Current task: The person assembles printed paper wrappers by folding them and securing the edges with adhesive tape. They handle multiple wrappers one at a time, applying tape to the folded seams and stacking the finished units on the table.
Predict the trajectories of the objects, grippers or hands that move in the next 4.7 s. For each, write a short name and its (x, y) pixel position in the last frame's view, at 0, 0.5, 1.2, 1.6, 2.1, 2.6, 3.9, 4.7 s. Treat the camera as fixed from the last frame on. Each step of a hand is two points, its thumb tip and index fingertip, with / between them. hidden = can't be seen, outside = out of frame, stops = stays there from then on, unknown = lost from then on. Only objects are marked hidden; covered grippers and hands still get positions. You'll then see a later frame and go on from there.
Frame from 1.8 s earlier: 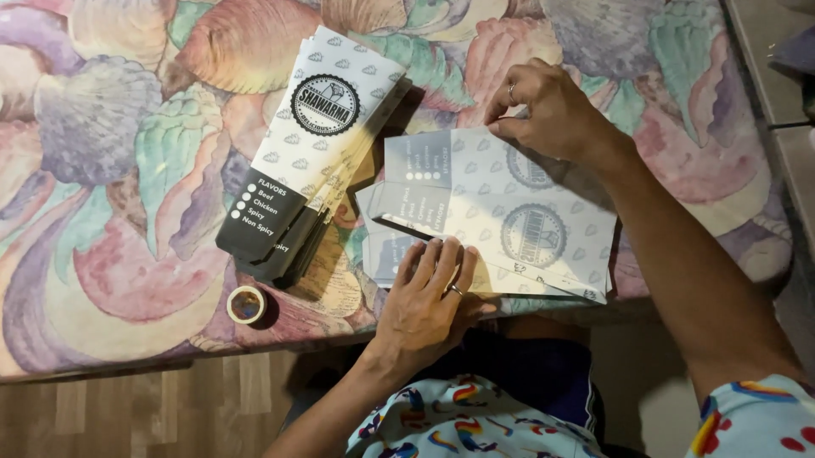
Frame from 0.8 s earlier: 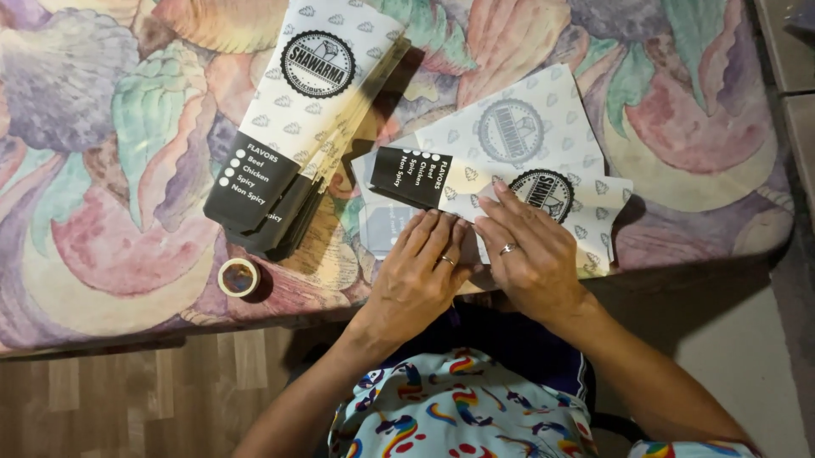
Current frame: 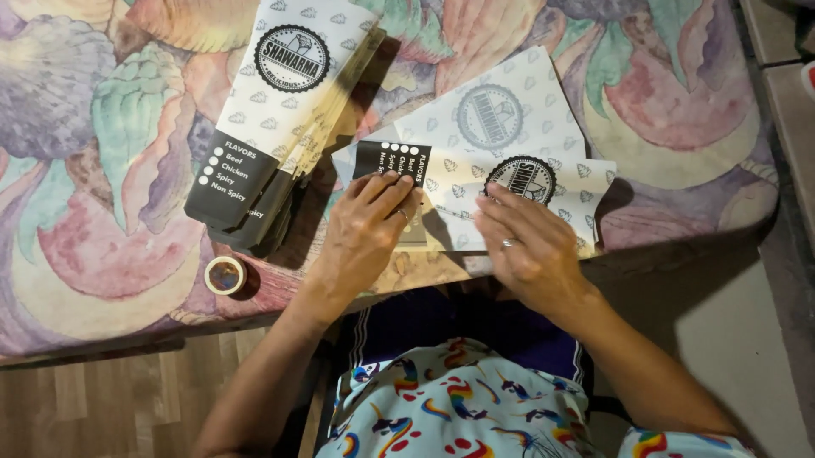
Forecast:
left hand: (410, 198)/(416, 198) (414, 202)/(414, 195) (408, 201)/(412, 204) (402, 198)/(411, 205) (398, 192)/(401, 201) (408, 206)/(412, 202) (419, 216)/(436, 200) (417, 215)/(435, 193)
right hand: (478, 219)/(475, 220) (557, 244)/(549, 241) (551, 243)/(547, 236) (549, 240)/(556, 223) (566, 233)/(561, 233) (563, 236)/(561, 238) stops

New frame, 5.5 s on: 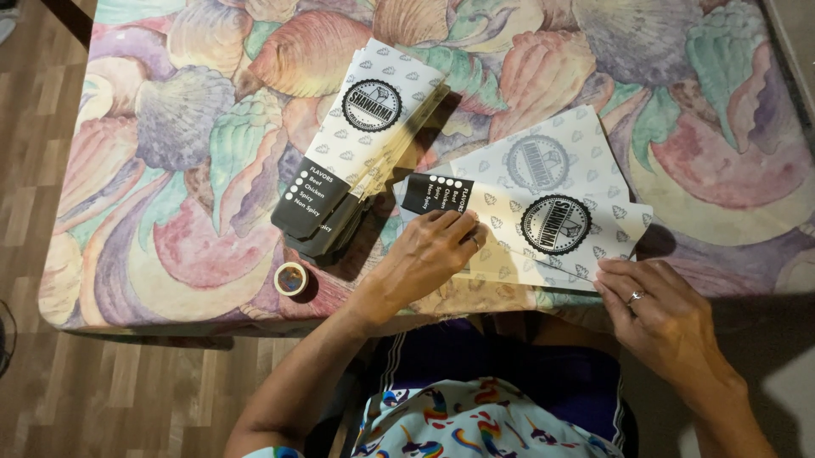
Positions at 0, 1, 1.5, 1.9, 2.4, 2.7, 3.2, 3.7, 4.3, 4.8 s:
left hand: (469, 241)/(482, 229) (469, 240)/(481, 228) (470, 236)/(478, 230) (468, 237)/(481, 227) (470, 236)/(480, 229) (468, 235)/(480, 228) (467, 238)/(483, 228) (477, 236)/(485, 231) (476, 236)/(484, 235) (509, 291)/(500, 234)
right hand: (601, 275)/(598, 279) (601, 276)/(601, 281) (602, 276)/(600, 281) (599, 276)/(601, 279) (600, 276)/(600, 281) (601, 276)/(600, 281) (604, 275)/(599, 279) (599, 273)/(599, 279) (608, 272)/(607, 274) (616, 284)/(582, 280)

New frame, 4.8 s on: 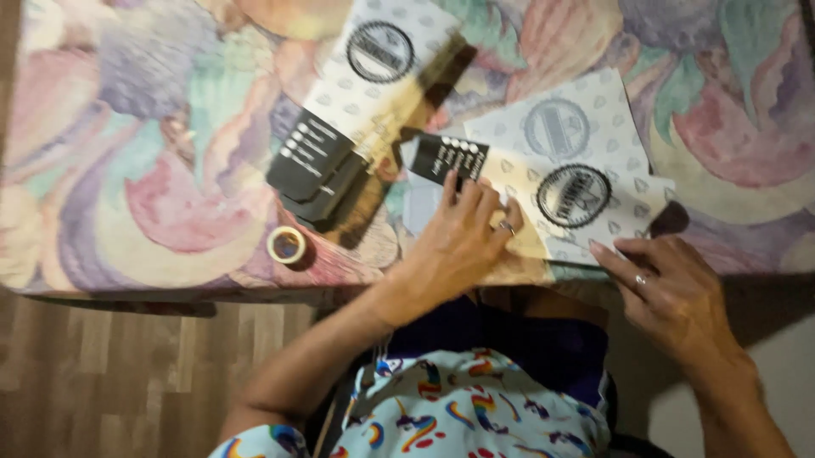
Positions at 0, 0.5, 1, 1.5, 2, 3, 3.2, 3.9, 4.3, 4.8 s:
small round tape roll: (287, 246) (287, 246) (283, 242) (291, 243) (300, 245) (444, 141) (414, 141) (634, 178) (455, 139) (639, 180)
left hand: (518, 262)/(514, 203) (493, 269)/(504, 232) (502, 212)/(526, 201) (498, 207)/(524, 201) (513, 228)/(537, 198) (509, 273)/(525, 210) (512, 247)/(520, 226) (509, 276)/(527, 212) (506, 273)/(529, 212) (500, 284)/(529, 215)
right hand: (628, 258)/(595, 253) (447, 238)/(411, 208) (284, 265)/(291, 246) (283, 261)/(286, 243) (307, 268)/(306, 247) (447, 157)/(429, 133) (409, 155)/(399, 133) (631, 207)/(628, 190) (465, 156)/(439, 133) (636, 202)/(630, 176)

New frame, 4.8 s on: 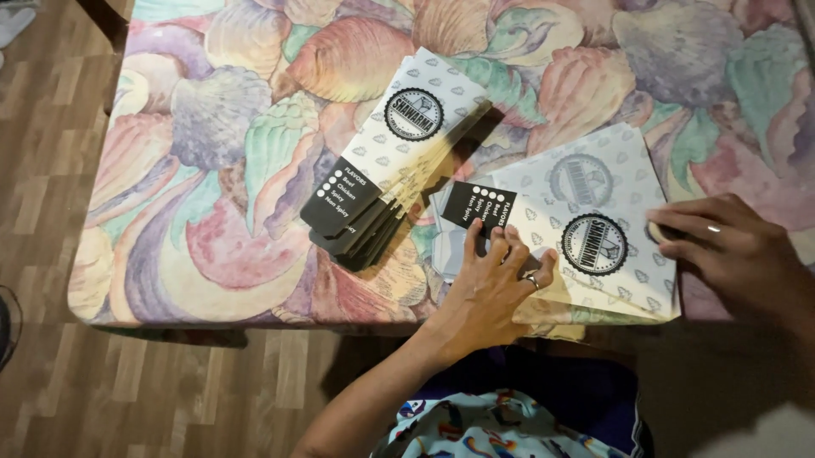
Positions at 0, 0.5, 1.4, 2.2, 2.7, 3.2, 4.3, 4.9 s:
small round tape roll: (660, 229) (470, 194) (453, 197) hidden hidden hidden (739, 248) (739, 250)
left hand: (527, 326)/(553, 261) (523, 280)/(548, 263) (527, 317)/(543, 266) (508, 283)/(548, 258) (535, 323)/(550, 256) (533, 323)/(548, 257) (511, 267)/(546, 252) (517, 256)/(535, 249)
right hand: (658, 250)/(650, 225) (469, 212)/(457, 192) (447, 208)/(429, 187) (491, 211)/(482, 193) (626, 236)/(624, 208) (579, 228)/(567, 203) (728, 249)/(737, 223) (723, 253)/(736, 227)

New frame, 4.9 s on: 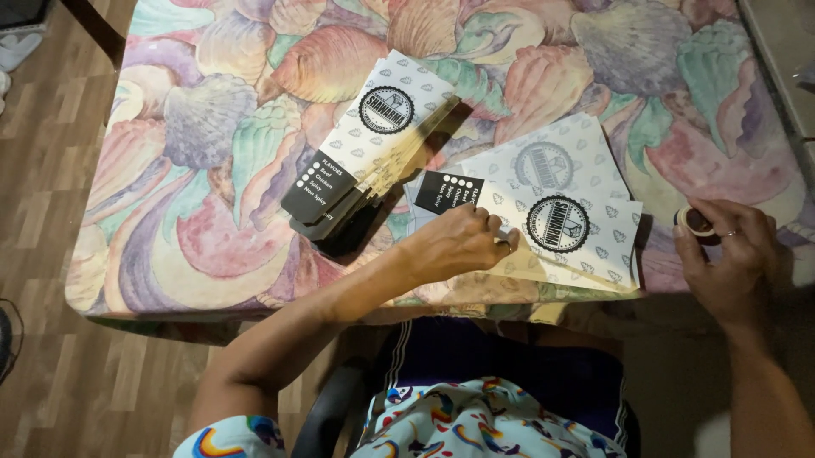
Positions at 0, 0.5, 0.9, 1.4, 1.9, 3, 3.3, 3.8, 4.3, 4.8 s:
printed shawarma paper wrapper: (527, 226) (521, 146) (363, 125) (361, 128) (366, 134) (378, 144) stops
printed shawarma paper wrapper: (536, 173) (536, 173) (536, 173) (536, 173) (536, 173) (536, 173) (536, 173) (536, 173) (529, 190) (531, 187)
left hand: (491, 238)/(507, 229) (452, 145)/(483, 127) (308, 150)/(335, 139) (383, 182)/(342, 149) (383, 199)/(353, 150) (396, 194)/(365, 129) (485, 262)/(482, 250) (472, 270)/(468, 233) (437, 270)/(420, 200) (435, 271)/(421, 201)
right hand: (685, 228)/(694, 202) (689, 218)/(696, 205) (685, 224)/(694, 199) (681, 225)/(692, 200) (683, 226)/(694, 200) (679, 225)/(712, 190) (602, 267)/(609, 247) (575, 287)/(583, 237) (601, 290)/(625, 232) (607, 290)/(624, 241)

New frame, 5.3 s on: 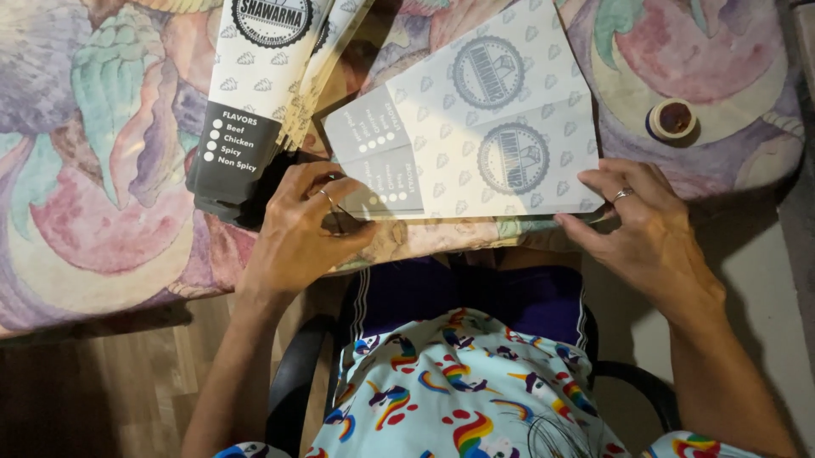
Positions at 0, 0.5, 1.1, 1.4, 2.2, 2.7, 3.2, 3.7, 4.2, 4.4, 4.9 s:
left hand: (374, 220)/(358, 184) (375, 219)/(358, 187) (369, 220)/(357, 184) (368, 219)/(356, 184) (382, 209)/(365, 204) (374, 206)/(379, 205) (375, 208)/(371, 208) (373, 197)/(352, 202) (372, 194)/(350, 204) (371, 191)/(348, 201) (374, 196)/(384, 203)
right hand: (566, 215)/(585, 175) (496, 213)/(503, 202) (497, 208)/(497, 197) (500, 208)/(497, 198) (500, 196)/(502, 197) (473, 210)/(477, 210) (431, 205)/(436, 210) (430, 193)/(442, 199) stops

